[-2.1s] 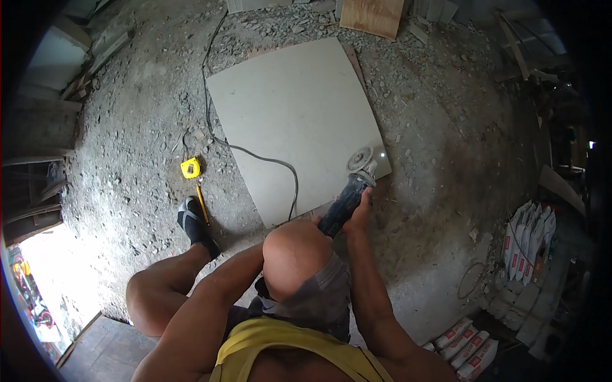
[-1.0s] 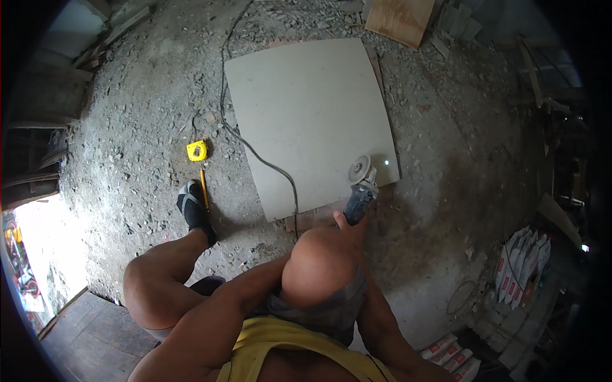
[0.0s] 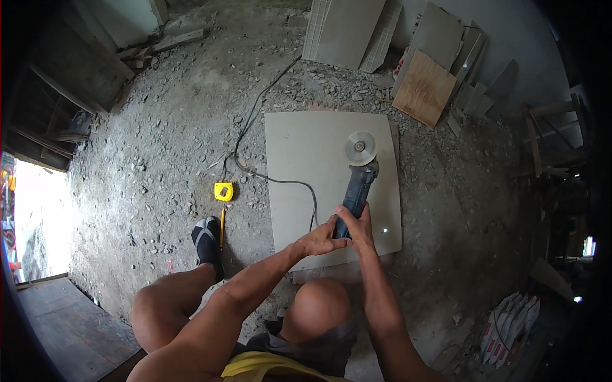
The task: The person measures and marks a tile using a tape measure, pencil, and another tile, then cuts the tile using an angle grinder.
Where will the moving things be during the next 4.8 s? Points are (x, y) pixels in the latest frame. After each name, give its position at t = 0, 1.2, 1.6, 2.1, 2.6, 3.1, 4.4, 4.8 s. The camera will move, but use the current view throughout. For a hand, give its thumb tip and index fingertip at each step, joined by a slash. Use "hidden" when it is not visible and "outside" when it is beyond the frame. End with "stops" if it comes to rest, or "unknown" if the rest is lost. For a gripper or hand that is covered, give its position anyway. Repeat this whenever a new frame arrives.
corded angle grinder: (359, 185) (352, 139) stops
left hand: (351, 244)/(340, 223) (299, 209)/(301, 172) (299, 208)/(301, 171) (298, 208)/(301, 171) (298, 208)/(301, 170) (298, 207)/(302, 170) (297, 195)/(303, 171) (296, 194)/(303, 171)
right hand: (343, 205)/(350, 201) (346, 157)/(361, 150) stops

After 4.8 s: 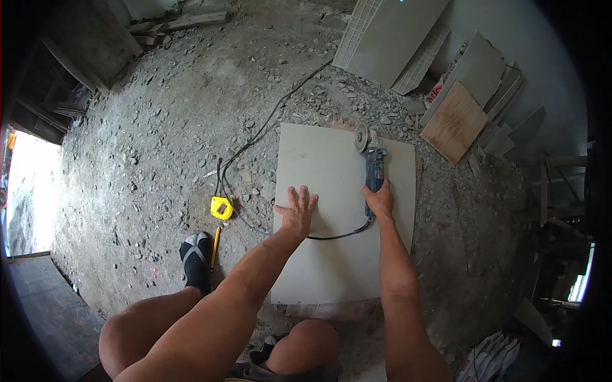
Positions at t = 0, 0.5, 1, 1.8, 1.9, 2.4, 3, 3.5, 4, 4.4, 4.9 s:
corded angle grinder: (375, 167) (374, 164) (376, 170) (376, 186) (375, 187) (375, 195) (353, 240) (342, 200) (342, 184) stops
left hand: (304, 220)/(314, 196) (306, 232)/(314, 195) (306, 232)/(313, 198) (301, 233)/(311, 209) (301, 234)/(311, 210) (300, 235)/(310, 213) (361, 253)/(360, 249) (352, 223)/(338, 212) (350, 202)/(337, 195) stops
right hand: (364, 188)/(384, 180) (365, 185)/(385, 176) (365, 193)/(386, 182) (365, 208)/(385, 198) (366, 209)/(385, 199) (365, 217)/(385, 207) (368, 262)/(342, 258) (327, 238)/(346, 226) (327, 216)/(346, 211) stops

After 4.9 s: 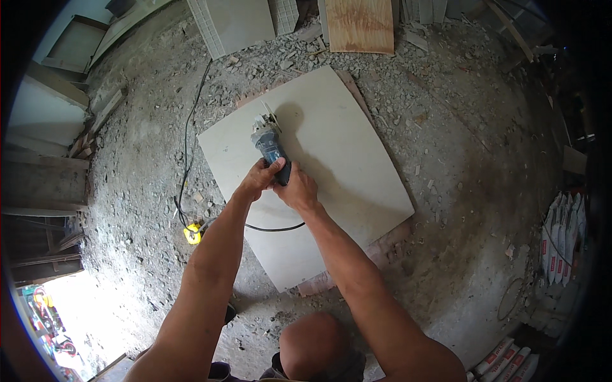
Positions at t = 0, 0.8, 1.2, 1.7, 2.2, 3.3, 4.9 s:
corded angle grinder: (271, 149) (273, 155) (276, 159) (279, 164) (279, 166) (285, 179) (301, 200)
left hand: (283, 158)/(279, 164) (287, 165)/(283, 170) (290, 171)/(284, 173) (292, 176)/(287, 178) (293, 177)/(288, 180) (300, 191)/(293, 192) (317, 214)/(306, 212)
right hand: (277, 185)/(292, 170) (282, 192)/(296, 176) (284, 196)/(298, 181) (288, 202)/(301, 187) (289, 203)/(302, 187) (296, 216)/(309, 199) (311, 237)/(322, 218)

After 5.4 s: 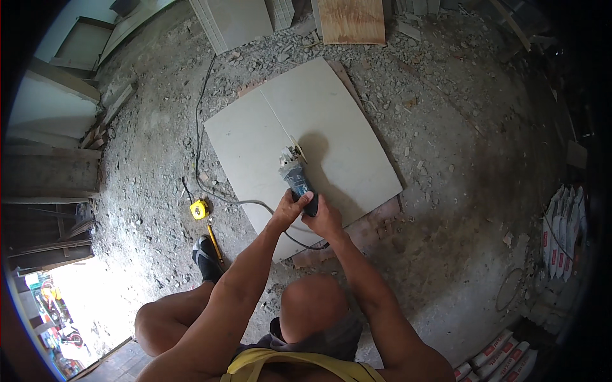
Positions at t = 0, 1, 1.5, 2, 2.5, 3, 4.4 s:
corded angle grinder: (296, 180) (300, 187) (305, 195) (308, 203) (310, 208) (314, 214) (325, 234)
left hand: (310, 193)/(301, 195) (314, 202)/(304, 203) (309, 194)/(306, 196) (312, 203)/(310, 203) (316, 208)/(314, 207) (320, 215)/(317, 213) (332, 237)/(325, 234)
right hand: (305, 214)/(316, 199) (309, 222)/(320, 207) (312, 229)/(326, 212) (314, 237)/(329, 218) (316, 242)/(331, 223) (319, 248)/(335, 228) (331, 267)/(344, 249)

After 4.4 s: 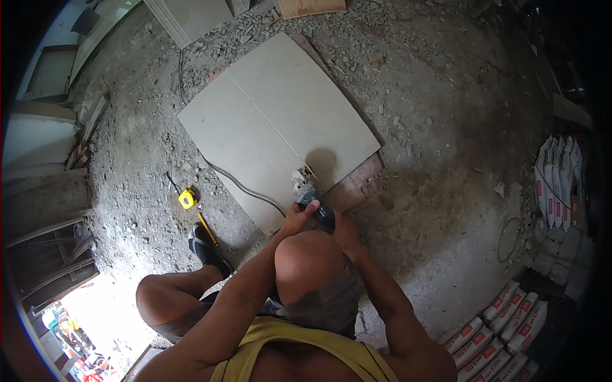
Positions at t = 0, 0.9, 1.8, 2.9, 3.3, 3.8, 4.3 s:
corded angle grinder: (311, 201) (316, 208) (321, 214) (325, 217) (324, 214) (305, 187) (295, 175)
left hand: (317, 202)/(311, 200) (323, 210)/(320, 207) (330, 216)/(324, 214) (334, 218)/(329, 217) (328, 214)/(325, 212) (311, 187)/(306, 191) (300, 173)/(297, 178)
right hand: (322, 232)/(332, 212) (328, 241)/(340, 217) (332, 246)/(347, 225) (336, 248)/(351, 223) (335, 245)/(348, 224) (316, 221)/(328, 200) (307, 210)/(320, 187)

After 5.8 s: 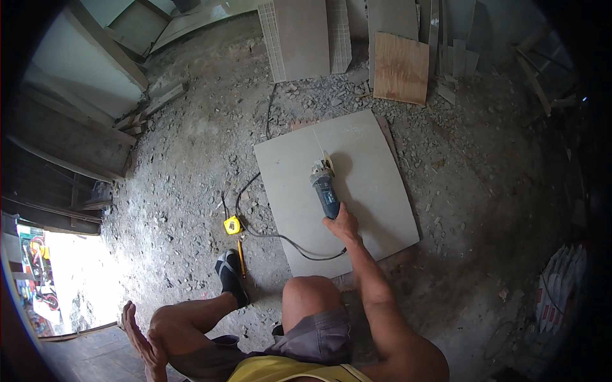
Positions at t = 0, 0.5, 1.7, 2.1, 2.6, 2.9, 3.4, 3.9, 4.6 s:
corded angle grinder: (325, 190) (319, 173) (310, 150) (308, 148) (308, 147) (308, 147) (308, 146) (308, 147) (310, 152)
right hand: (327, 219)/(341, 205) (320, 201)/(335, 189) (309, 173)/(325, 162) (308, 171)/(324, 159) (307, 170)/(322, 159) (307, 169)/(322, 159) (307, 170)/(324, 158) (307, 170)/(324, 158) (310, 176)/(325, 166)

